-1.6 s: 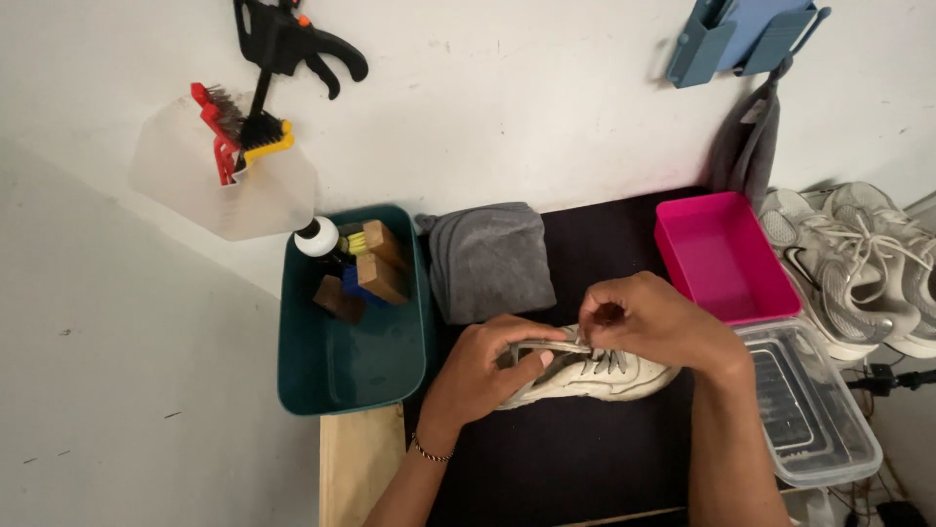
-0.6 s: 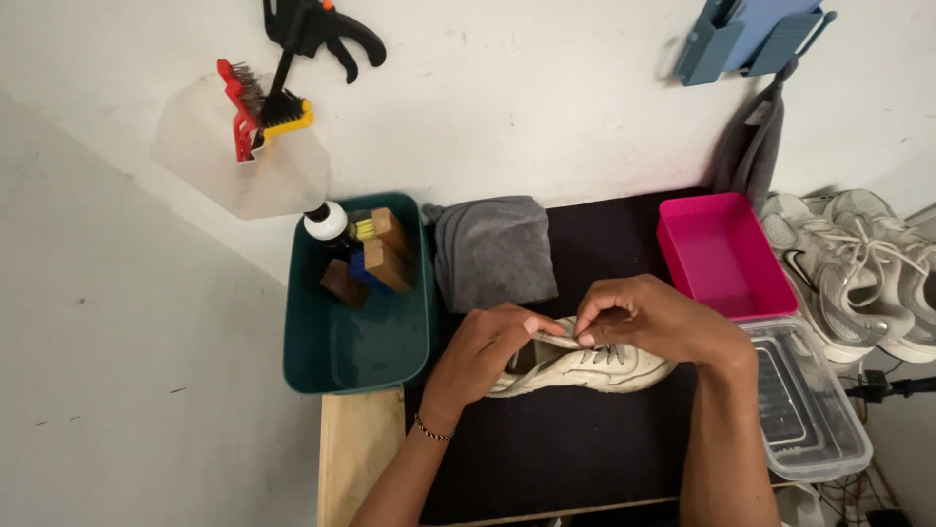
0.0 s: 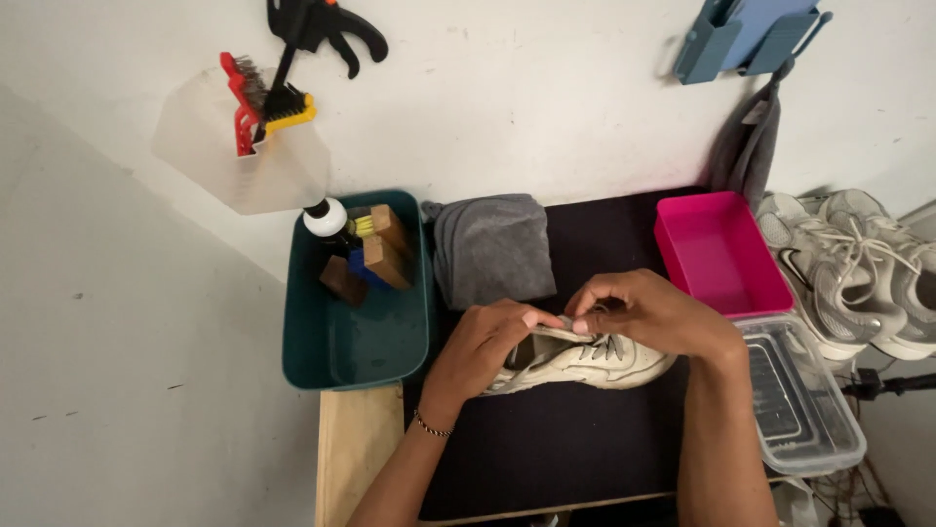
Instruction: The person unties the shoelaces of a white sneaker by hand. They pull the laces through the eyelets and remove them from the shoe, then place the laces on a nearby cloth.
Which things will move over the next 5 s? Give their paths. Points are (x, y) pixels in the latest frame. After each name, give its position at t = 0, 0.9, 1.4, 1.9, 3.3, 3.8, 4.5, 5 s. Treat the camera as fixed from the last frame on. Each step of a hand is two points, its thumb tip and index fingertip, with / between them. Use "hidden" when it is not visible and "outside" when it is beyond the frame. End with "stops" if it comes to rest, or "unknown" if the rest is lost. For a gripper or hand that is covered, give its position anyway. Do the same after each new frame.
off-white shoelace: (595, 344) (590, 332) (597, 344) (594, 319) (592, 325) (580, 328) stops
left hand: (530, 315)/(559, 322) (546, 336)/(565, 326) (546, 341)/(563, 322) (549, 329)/(567, 320) (544, 332)/(562, 323) (534, 328)/(559, 315) (551, 337)/(561, 331) (545, 378)/(544, 380)
right hand: (573, 329)/(572, 324) (574, 300)/(569, 295) (577, 338)/(567, 326) (587, 270)/(583, 266) (572, 277)/(565, 250) (558, 371)/(570, 343) (558, 380)/(581, 370) (593, 391)/(619, 394)

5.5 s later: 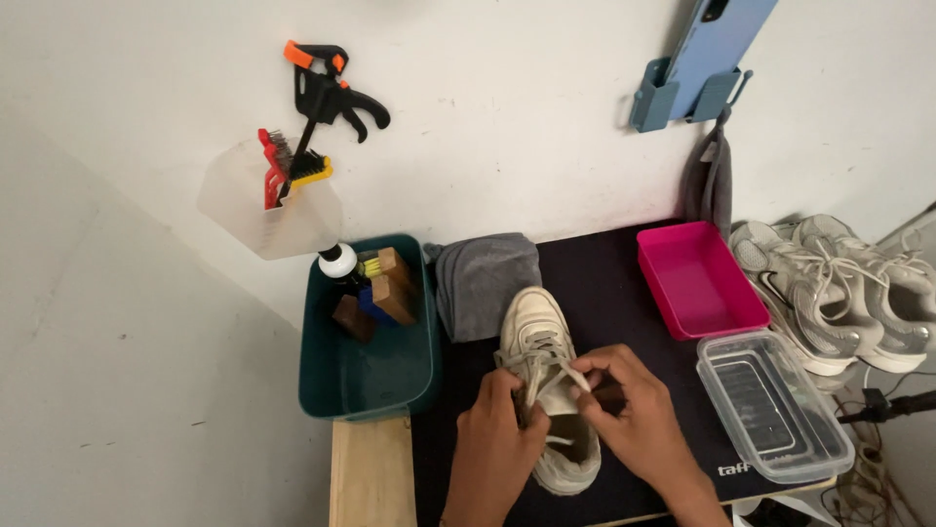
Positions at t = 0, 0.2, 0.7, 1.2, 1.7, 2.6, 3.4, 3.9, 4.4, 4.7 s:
off-white shoelace: (541, 362) (541, 362) (550, 346) (551, 347) (551, 346) (550, 343) (549, 323) (540, 332) stops
left hand: (539, 409)/(523, 397) (546, 386)/(520, 379) (542, 326)/(531, 321) (552, 346)/(551, 349) (555, 342)/(550, 351) (550, 347)/(542, 352) (552, 338)/(549, 346) (572, 354)/(567, 351) (557, 338)/(554, 352) (543, 319)/(537, 343)
right hand: (575, 389)/(571, 370) (586, 358)/(572, 361) (564, 368)/(568, 366) (547, 356)/(568, 357) (553, 367)/(571, 366) (550, 354)/(563, 352) (551, 302)/(555, 306) (537, 315)/(542, 318) (540, 316)/(556, 323) (548, 364)/(554, 359)

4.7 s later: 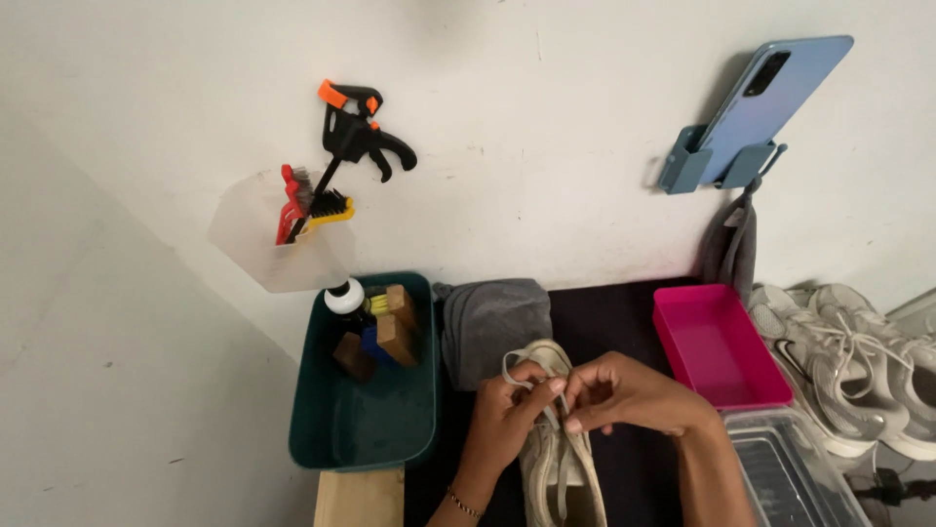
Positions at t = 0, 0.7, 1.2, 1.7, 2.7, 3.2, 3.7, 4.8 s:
off-white shoelace: (548, 392) (552, 393) (558, 390) (546, 359) (600, 404) (591, 418) (567, 406) (572, 417)
left hand: (561, 379)/(551, 405) (565, 386)/(565, 397) (558, 388)/(556, 382) (578, 405)/(566, 374) (551, 421)/(562, 406) (546, 387)/(554, 407) (542, 388)/(539, 426) (561, 413)/(556, 446)
right hand: (562, 429)/(569, 423) (558, 407)/(559, 396) (562, 411)/(568, 412) (583, 325)/(584, 315) (656, 329)/(624, 315) (716, 416)/(649, 384) (558, 383)/(551, 363) (565, 399)/(551, 371)

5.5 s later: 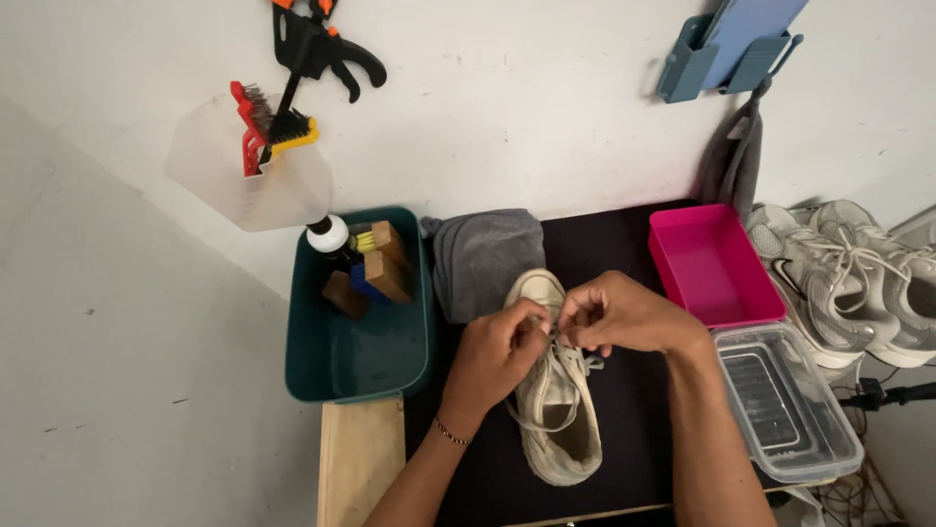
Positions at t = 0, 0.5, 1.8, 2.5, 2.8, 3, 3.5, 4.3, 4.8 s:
off-white shoelace: (556, 348) (556, 345) (552, 342) (554, 332) (549, 333) (549, 327) (549, 323) (543, 318) (541, 318)
left hand: (544, 331)/(548, 326) (552, 336)/(558, 329) (544, 322)/(551, 319) (557, 334)/(553, 334) (544, 321)/(548, 319) (547, 323)/(553, 315) (556, 333)/(555, 336) (557, 331)/(556, 324) (538, 311)/(540, 309)
right hand: (566, 348)/(560, 342) (561, 346)/(564, 341) (554, 346)/(561, 340) (552, 324)/(560, 323) (549, 344)/(555, 340) (551, 331)/(553, 329) (548, 317)/(548, 305) (545, 308)/(546, 308) (549, 340)/(555, 334)

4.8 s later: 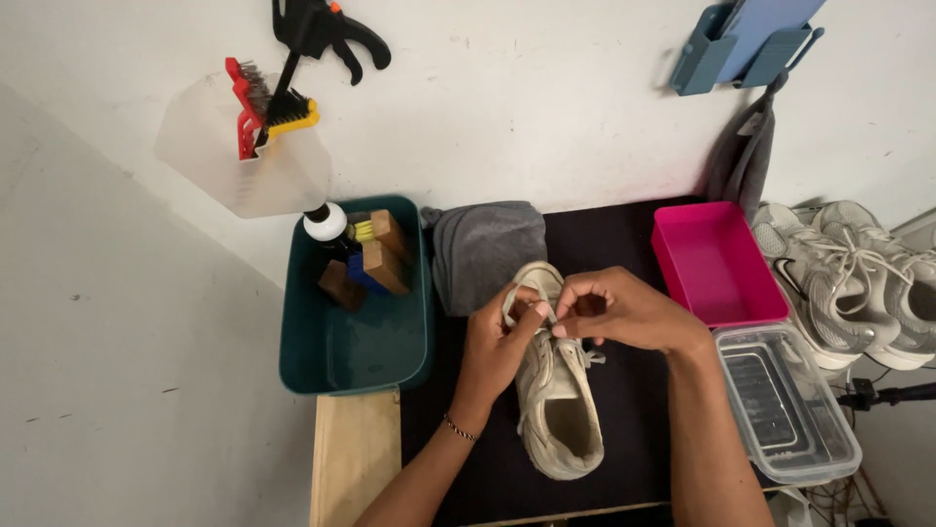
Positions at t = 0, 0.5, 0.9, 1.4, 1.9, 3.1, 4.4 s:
left hand: (542, 305)/(544, 304) (564, 323)/(560, 323) (541, 309)/(543, 309) (564, 327)/(557, 321) (547, 311)/(550, 311) (542, 345)/(530, 321) (549, 333)/(541, 325)
right hand: (552, 335)/(559, 330) (552, 304)/(552, 298) (548, 329)/(549, 322) (548, 299)/(553, 300) (556, 326)/(558, 326) (565, 289)/(569, 300) (553, 343)/(555, 335)

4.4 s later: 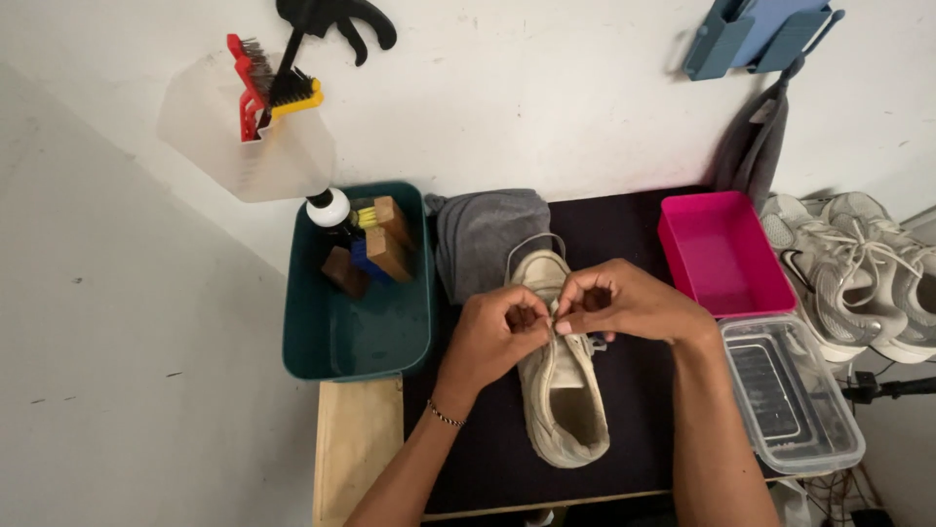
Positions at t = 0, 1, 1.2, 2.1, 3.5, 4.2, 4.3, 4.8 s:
off-white shoelace: (554, 313) (553, 315) (553, 316) (559, 311) (551, 298) (556, 297) (549, 291) (543, 284)
left hand: (554, 323)/(546, 315) (551, 320)/(547, 320) (552, 323)/(545, 316) (551, 315)/(551, 308) (542, 290)/(541, 275) (545, 306)/(545, 307) (529, 292)/(530, 291) (523, 275)/(524, 288)
right hand: (559, 333)/(560, 325) (559, 327)/(566, 324) (555, 329)/(562, 325) (546, 338)/(552, 322) (532, 329)/(549, 323) (547, 285)/(548, 284) (540, 304)/(539, 294) (536, 312)/(541, 308)

